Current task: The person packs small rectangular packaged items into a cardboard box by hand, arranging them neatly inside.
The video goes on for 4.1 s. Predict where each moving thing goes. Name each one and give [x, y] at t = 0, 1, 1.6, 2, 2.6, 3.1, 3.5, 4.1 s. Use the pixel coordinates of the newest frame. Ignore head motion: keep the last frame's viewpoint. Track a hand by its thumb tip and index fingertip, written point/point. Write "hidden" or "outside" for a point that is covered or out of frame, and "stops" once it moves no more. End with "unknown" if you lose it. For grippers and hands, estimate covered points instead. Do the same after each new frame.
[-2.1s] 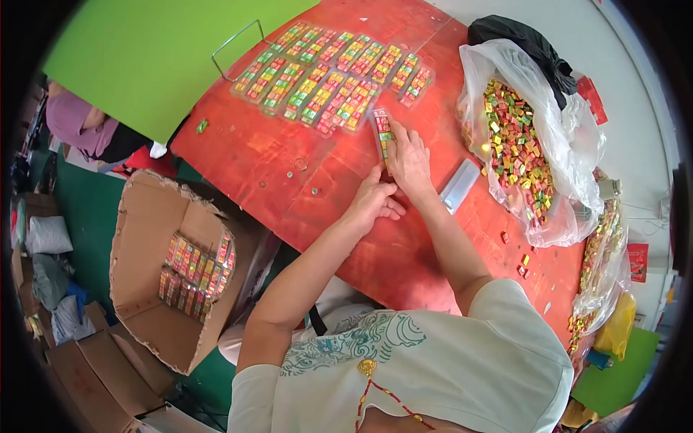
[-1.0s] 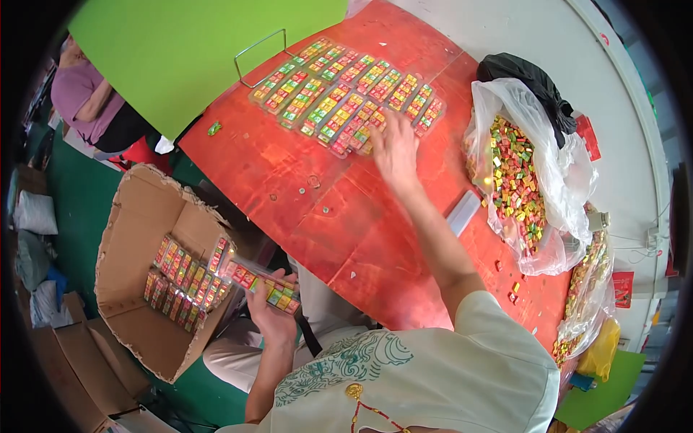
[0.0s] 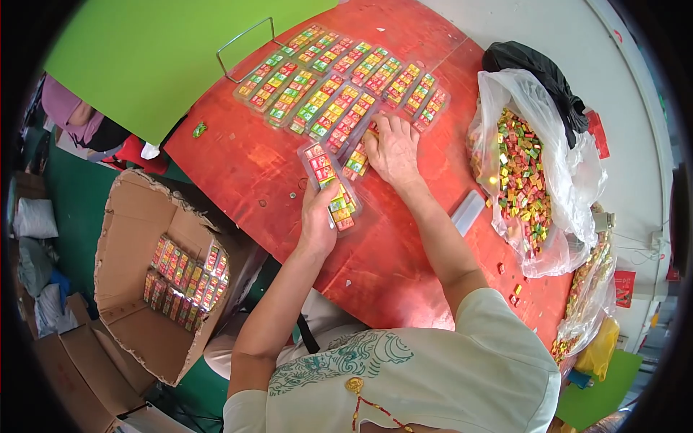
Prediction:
stack of clear candy packs: [330, 187] [308, 259] [322, 266] [324, 262] [312, 261] [275, 314] [232, 342] [170, 372]
stack of clear candy packs: [363, 150] [351, 239] [350, 245] [348, 243] [368, 247] [327, 334] [278, 338] [207, 227]
left hand: [333, 180]/[333, 168] [315, 256]/[314, 242] [327, 264]/[327, 248] [328, 258]/[331, 240] [312, 259]/[316, 242] [276, 322]/[284, 289] [232, 350]/[239, 321] [170, 384]/[174, 360]
right hand: [372, 135]/[378, 116] [348, 218]/[346, 183] [346, 242]/[361, 211] [343, 242]/[352, 208] [370, 240]/[360, 223] [326, 341]/[312, 328] [276, 344]/[265, 329] [207, 234]/[202, 230]

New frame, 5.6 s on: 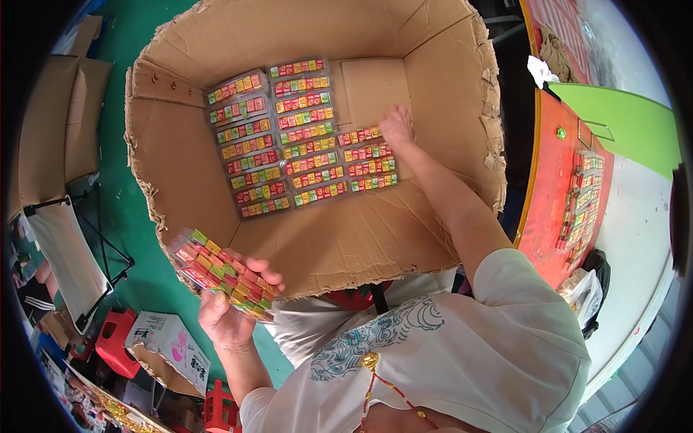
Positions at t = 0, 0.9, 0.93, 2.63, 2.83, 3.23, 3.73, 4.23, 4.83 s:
stack of clear candy packs: hidden [322, 123] [331, 119] hidden hidden hidden [371, 123] stops
right hand: [384, 120]/[381, 108] [372, 124]/[371, 116] [374, 116]/[373, 108] [376, 155]/[371, 156] [357, 133]/[347, 143] [400, 73]/[401, 57] [526, 287]/[534, 274] [570, 254]/[574, 246] [570, 240]/[574, 235]

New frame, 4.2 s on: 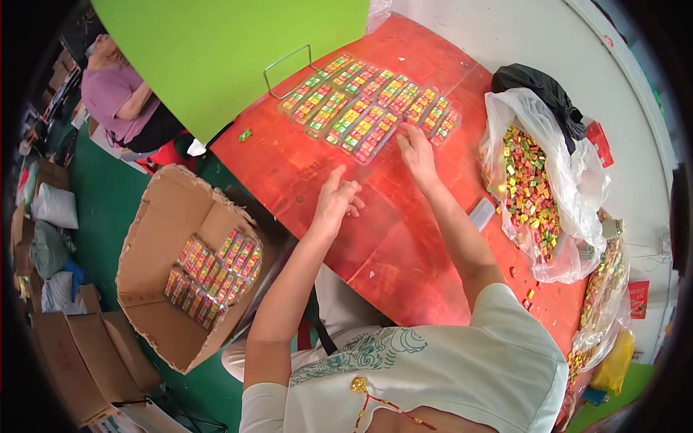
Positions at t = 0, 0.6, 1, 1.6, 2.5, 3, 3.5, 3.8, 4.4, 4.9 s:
clear candy pack, mostly red and yellow: [376, 136] [384, 144] [384, 149] [382, 217] [392, 219] stops
stack of clear candy packs: [363, 128] [363, 128] [363, 128] [363, 128] [363, 128] [373, 130] [376, 128] [375, 139] [338, 171] [270, 220]
left hand: [351, 185]/[342, 167] [366, 177]/[361, 167] [386, 194]/[384, 182] [345, 165]/[333, 157] [355, 161]/[351, 156] [366, 164]/[368, 163] [375, 160]/[372, 151] [376, 168]/[376, 163] [296, 212]/[282, 198] [266, 217]/[262, 209]
right hand: [399, 136]/[400, 125] [389, 131]/[394, 120] [384, 157]/[391, 133] [380, 193]/[376, 166] [375, 129]/[375, 110] [372, 122]/[377, 105] [377, 135]/[387, 118] [382, 149]/[384, 129] [353, 177]/[342, 157] [292, 225]/[273, 208]

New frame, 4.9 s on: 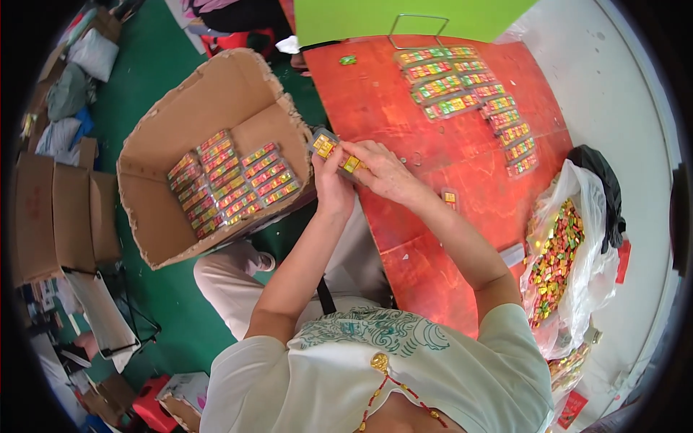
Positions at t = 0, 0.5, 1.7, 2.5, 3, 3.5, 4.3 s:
stack of clear candy packs: [338, 154] [297, 262] [227, 122] [255, 148] stops
left hand: [335, 148]/[331, 139] [300, 246]/[302, 235] [223, 117]/[225, 117] [241, 147]/[243, 139] [250, 154]/[253, 148] [261, 151]/[258, 137] [257, 128]/[260, 109]
right hand: [356, 170]/[345, 144] [295, 220]/[290, 199] [233, 124]/[232, 123] [268, 149]/[266, 149] [265, 142]/[261, 139] [257, 119]/[254, 116] [466, 177]/[477, 167]

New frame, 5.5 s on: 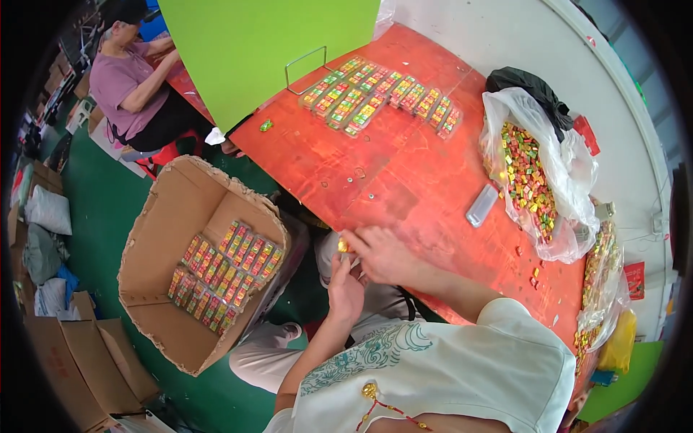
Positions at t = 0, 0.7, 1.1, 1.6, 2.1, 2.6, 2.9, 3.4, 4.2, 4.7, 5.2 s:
clear candy pack, mostly red and yellow: [349, 253] [316, 255] [351, 217] [369, 190] [424, 159] [452, 117] [442, 112] [441, 111] [448, 109] hidden hidden
clear candy pack, mixed colours: hidden hidden hidden hidden [402, 162] [413, 154] [409, 155] [415, 153] [421, 141] [425, 129] [411, 127]
left hand: [346, 259]/[347, 246] [295, 257]/[299, 241] [341, 221]/[338, 206] [376, 205]/[368, 189] [418, 168]/[410, 158] [420, 151]/[416, 147] [420, 153]/[416, 149] [425, 153]/[421, 148] [432, 139]/[424, 132] [432, 127]/[426, 118] [421, 124]/[413, 118]
right hand: [363, 259]/[350, 230] [320, 261]/[319, 247] [346, 225]/[342, 224] [368, 198]/[366, 188] [412, 146]/[409, 141] [450, 103]/[449, 100] [447, 99]/[449, 98] [444, 99]/[445, 102] [429, 123]/[429, 127] [429, 104]/[428, 103] [441, 97]/[439, 97]

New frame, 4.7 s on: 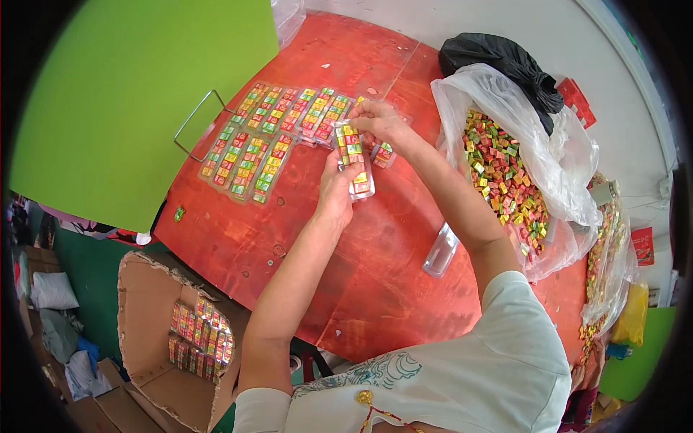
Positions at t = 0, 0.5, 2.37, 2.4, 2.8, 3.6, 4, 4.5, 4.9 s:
clear candy pack, mixed colours: [353, 158] [333, 161] hidden hidden hidden hidden hidden hidden hidden
stack of clear candy packs: [272, 168] [272, 168] [272, 168] [272, 168] [272, 168] [273, 157] [278, 159] [268, 171] [292, 170]
left hand: [357, 160]/[349, 145] [341, 160]/[333, 149] [342, 197]/[327, 186] [330, 202]/[314, 190] [285, 193]/[273, 182] [290, 191]/[280, 182] [280, 196]/[276, 188] [278, 201]/[267, 192] [278, 196]/[278, 188]
right hand: [351, 124]/[350, 122] [368, 104]/[367, 104] [368, 119]/[367, 108] [355, 129]/[353, 117] [294, 144]/[289, 123] [291, 137]/[292, 124] [291, 139]/[292, 124] [292, 160]/[287, 138] [296, 164]/[302, 137]

